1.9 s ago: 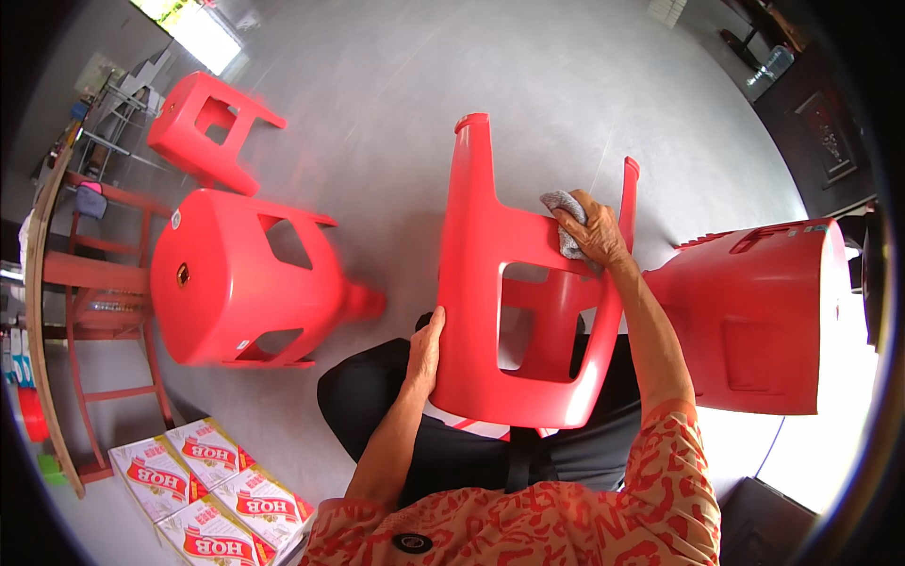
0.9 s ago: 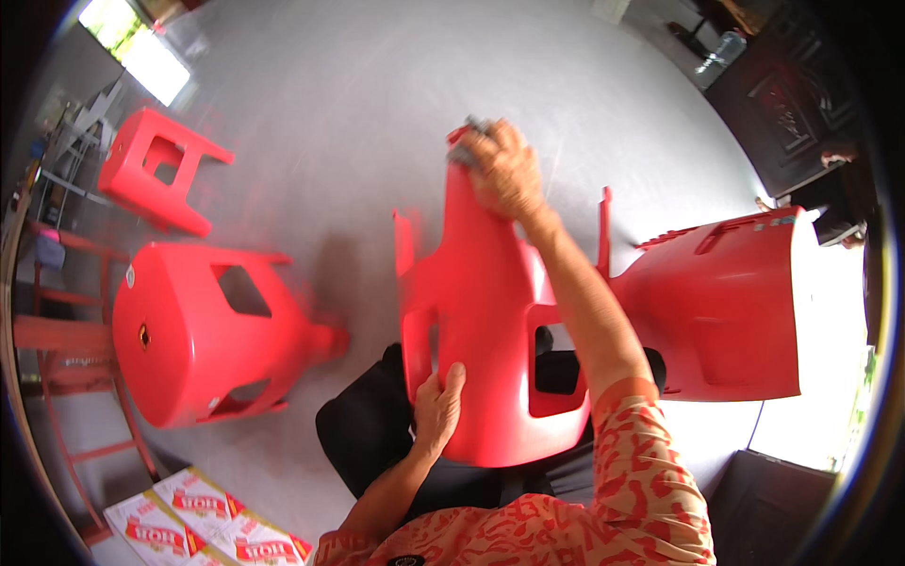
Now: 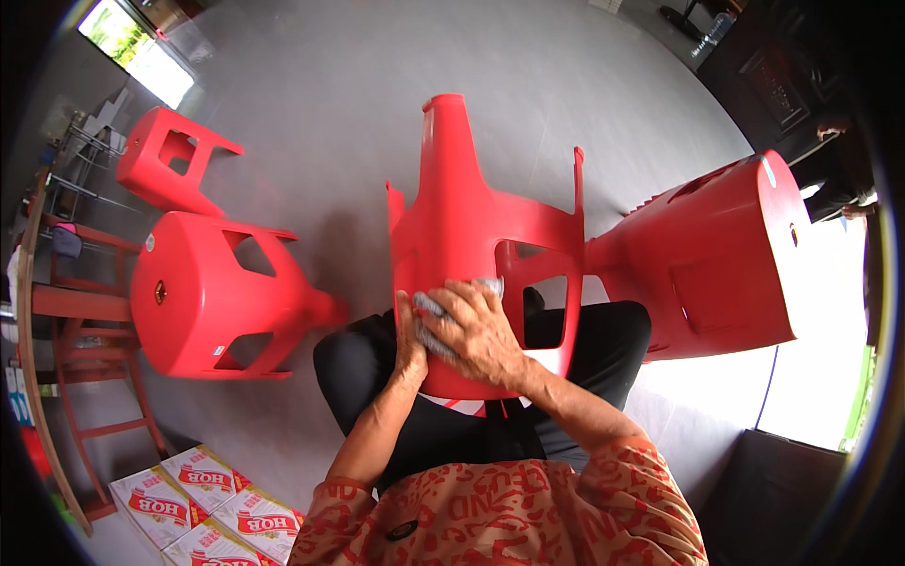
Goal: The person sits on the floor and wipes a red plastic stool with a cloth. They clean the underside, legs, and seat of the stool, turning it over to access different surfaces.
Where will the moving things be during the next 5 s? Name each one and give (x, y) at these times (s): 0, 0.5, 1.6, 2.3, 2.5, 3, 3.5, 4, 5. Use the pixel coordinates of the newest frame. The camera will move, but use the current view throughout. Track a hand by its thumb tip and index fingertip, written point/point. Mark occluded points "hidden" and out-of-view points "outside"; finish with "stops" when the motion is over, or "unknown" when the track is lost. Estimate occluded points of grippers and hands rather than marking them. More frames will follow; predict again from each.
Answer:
red plastic stool: (474, 262) (470, 274) (465, 282) (467, 270) (465, 276) (495, 298) (490, 265) (477, 257) (475, 263)
gray cloth: (441, 317) (497, 198) (434, 244) (512, 335) (530, 310) (528, 163) (471, 133) (469, 150) (526, 204)
left hand: (396, 294)/(431, 292) (435, 296)/(452, 312) (405, 289)/(427, 288) (431, 296)/(441, 291) (425, 307)/(429, 302) (420, 308)/(406, 262) (403, 248)/(406, 239) (383, 248)/(392, 248) (459, 323)/(426, 269)
right hand: (440, 343)/(428, 318) (497, 212)/(493, 177) (425, 267)/(424, 254) (511, 352)/(511, 316) (521, 316)/(515, 290) (518, 175)/(507, 168) (471, 144)/(465, 145) (471, 158)/(458, 148) (516, 237)/(527, 197)

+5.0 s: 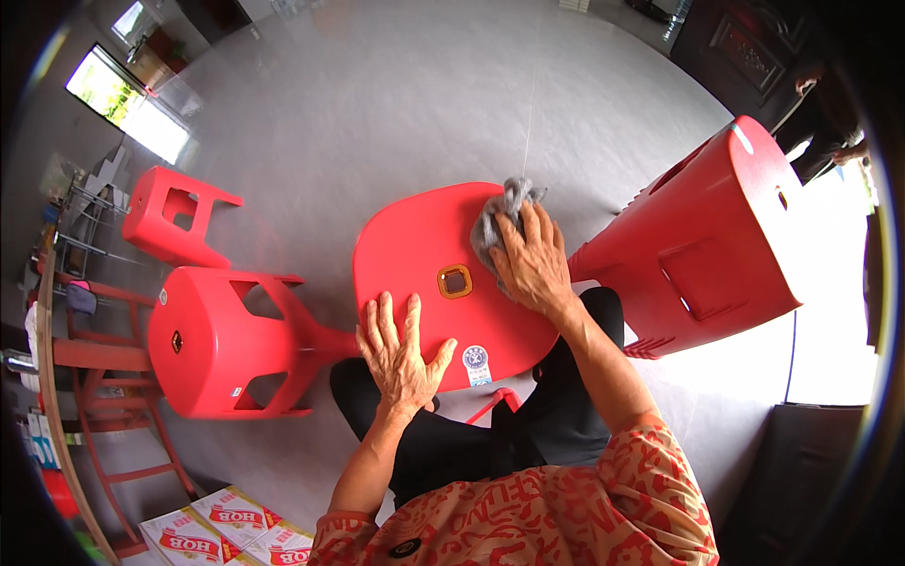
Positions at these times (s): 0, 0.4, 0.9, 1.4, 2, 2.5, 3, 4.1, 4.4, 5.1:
red plastic stool: (455, 283) (460, 288) (457, 288) (452, 289) (444, 291) (430, 291) (430, 291) (456, 286) (453, 288) (440, 289)
gray cloth: (502, 219) (524, 208) (519, 306) (441, 207) (407, 212) (363, 298) (393, 206) (372, 325) (362, 297) (389, 303)
left hand: (453, 342)/(414, 295) (451, 333)/(414, 293) (451, 334)/(414, 294) (457, 335)/(409, 295) (454, 336)/(409, 303) (449, 335)/(401, 310) (448, 335)/(408, 312) (383, 331)/(398, 314) (364, 323)/(388, 307) (363, 328)/(390, 306)
right hand: (498, 253)/(502, 213) (517, 218)/(534, 191) (514, 339)/(512, 307) (448, 244)/(441, 209) (413, 230)/(404, 202) (392, 337)/(368, 315) (386, 212)/(387, 187) (380, 339)/(368, 318) (375, 317)/(360, 297) (369, 298)/(376, 284)

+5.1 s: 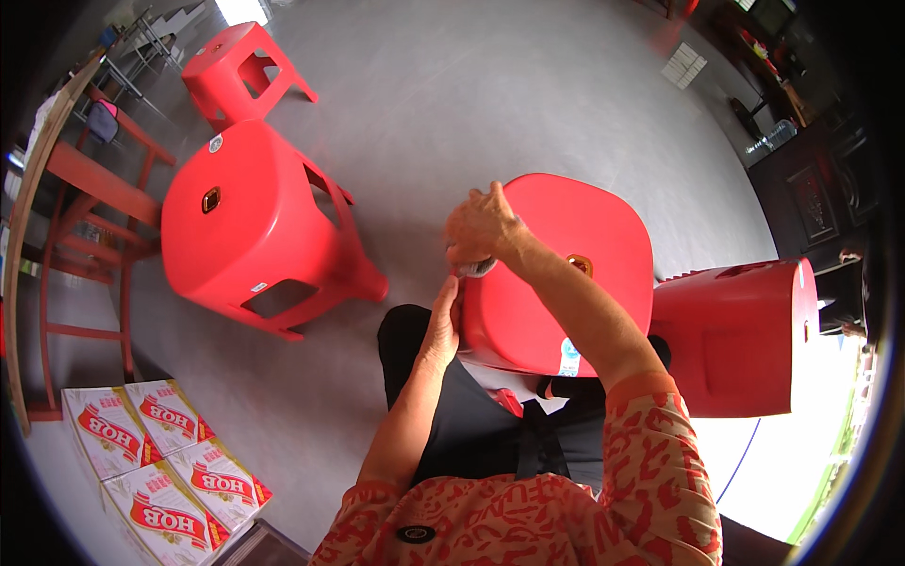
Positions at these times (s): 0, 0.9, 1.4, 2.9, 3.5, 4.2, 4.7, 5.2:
red plastic stool: (557, 275) (569, 277) (564, 279) (573, 253) (573, 253) (553, 252) stops
gray cloth: (477, 265) (508, 270) (591, 193) (597, 217) (525, 260) (629, 242) (636, 257) (633, 242)
left hand: (447, 278)/(473, 268) (464, 258)/(441, 240) (495, 264)/(464, 250) (507, 288)/(449, 260) (529, 282)/(483, 225) (508, 267)/(443, 223) (517, 273)/(492, 260) (525, 296)/(481, 280)
right hand: (460, 251)/(469, 241) (512, 298)/(506, 262) (584, 213)/(594, 184) (586, 245)/(599, 213) (507, 304)/(520, 255) (614, 251)/(636, 229) (625, 264)/(648, 244) (631, 241)/(649, 223)

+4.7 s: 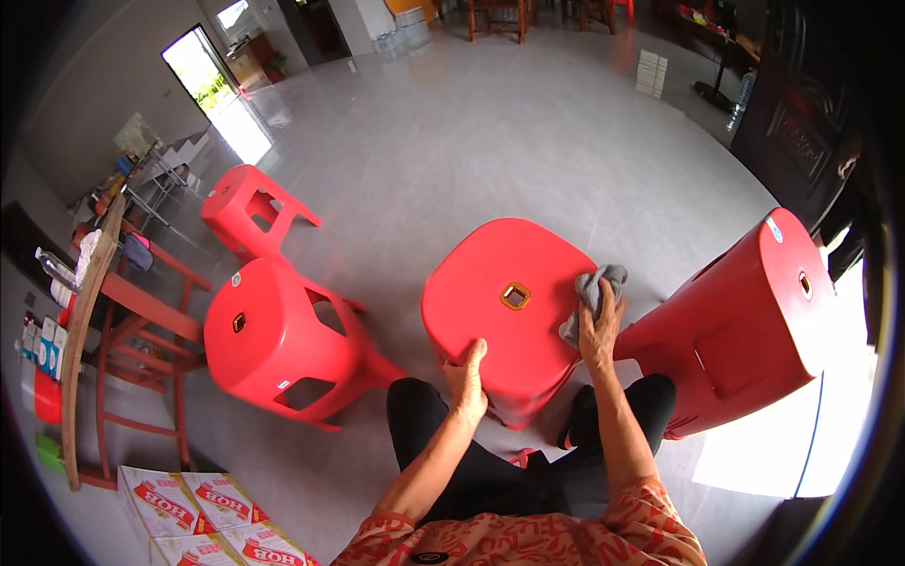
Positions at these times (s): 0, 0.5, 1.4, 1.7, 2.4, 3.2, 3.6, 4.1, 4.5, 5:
red plastic stool: (509, 311) (508, 310) (517, 304) (528, 304) (517, 303) (514, 313) (514, 313) (518, 309) stops
gray cloth: (594, 294) (593, 281) (593, 294) (594, 293) (563, 324) (518, 292) (515, 303) (487, 283) (481, 237) (439, 326)
left hand: (480, 342)/(467, 336) (491, 360)/(458, 355) (542, 366)/(531, 319) (545, 367)/(533, 320) (544, 355)/(527, 311) (539, 355)/(521, 317) (472, 320)/(445, 297) (447, 308)/(433, 299) (452, 315)/(440, 305) (385, 317)/(409, 309)
right hand: (585, 305)/(602, 278) (588, 281)/(604, 257) (592, 295)/(597, 281) (593, 285)/(588, 278) (549, 353)/(560, 320) (515, 316)/(521, 294) (508, 310)/(518, 294) (486, 304)/(488, 272) (470, 243)/(476, 229) (425, 353)/(427, 335)

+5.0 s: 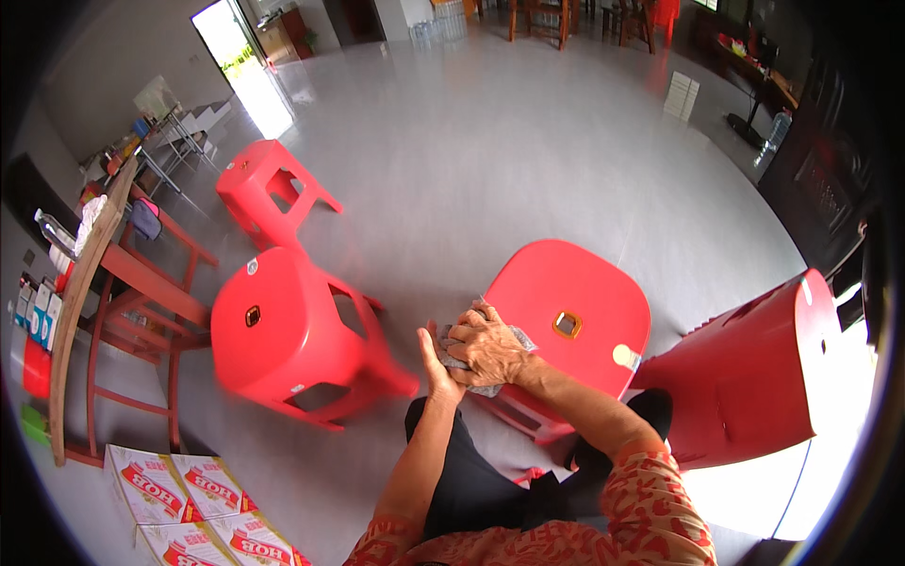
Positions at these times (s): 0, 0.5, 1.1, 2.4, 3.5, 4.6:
red plastic stool: (557, 333) (557, 333) (556, 343) (543, 328) (582, 316) (549, 313)
gray cloth: (474, 347) (467, 343) (524, 253) (586, 321) (576, 381) (580, 351)
left hand: (415, 330)/(437, 320) (417, 340)/(453, 324) (482, 341)/(469, 321) (444, 341)/(422, 330) (533, 367)/(530, 320) (546, 363)/(526, 312)
right hand: (456, 373)/(459, 355) (460, 354)/(459, 331) (514, 277)/(525, 247) (575, 335)/(596, 312) (578, 377)/(578, 369) (553, 380)/(577, 351)

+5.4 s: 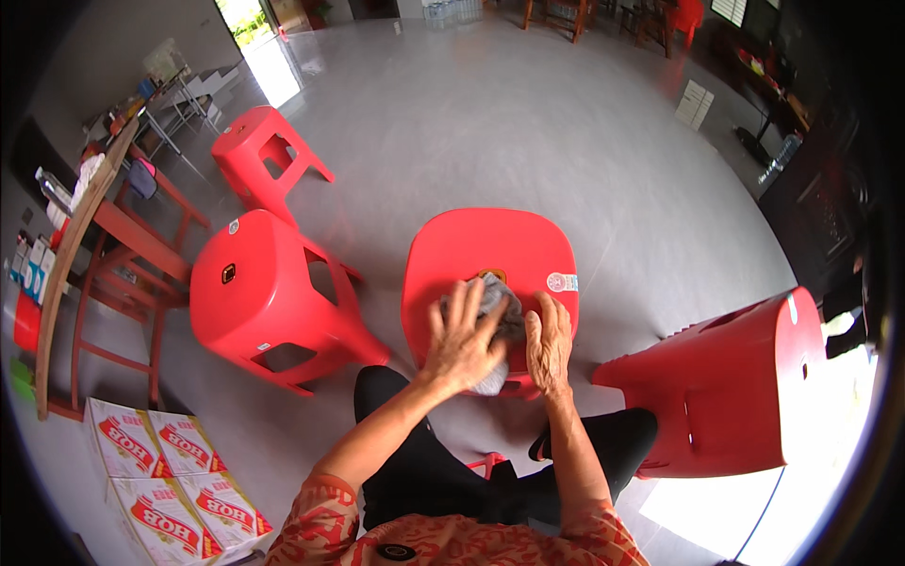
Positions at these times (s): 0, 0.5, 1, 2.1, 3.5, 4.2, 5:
gray cloth: (492, 318) (473, 247) (443, 268) (435, 281) (418, 320) (475, 257) (486, 238)
left hand: (500, 338)/(500, 297) (491, 259)/(474, 221) (450, 275)/(424, 244) (425, 261)/(432, 257) (443, 327)/(407, 302) (490, 258)/(469, 220) (429, 282)/(414, 282)
right hand: (528, 314)/(539, 292) (510, 330)/(526, 297) (518, 324)/(530, 292) (493, 335)/(509, 294) (480, 327)/(492, 290) (484, 322)/(506, 279) (487, 224)/(497, 207)

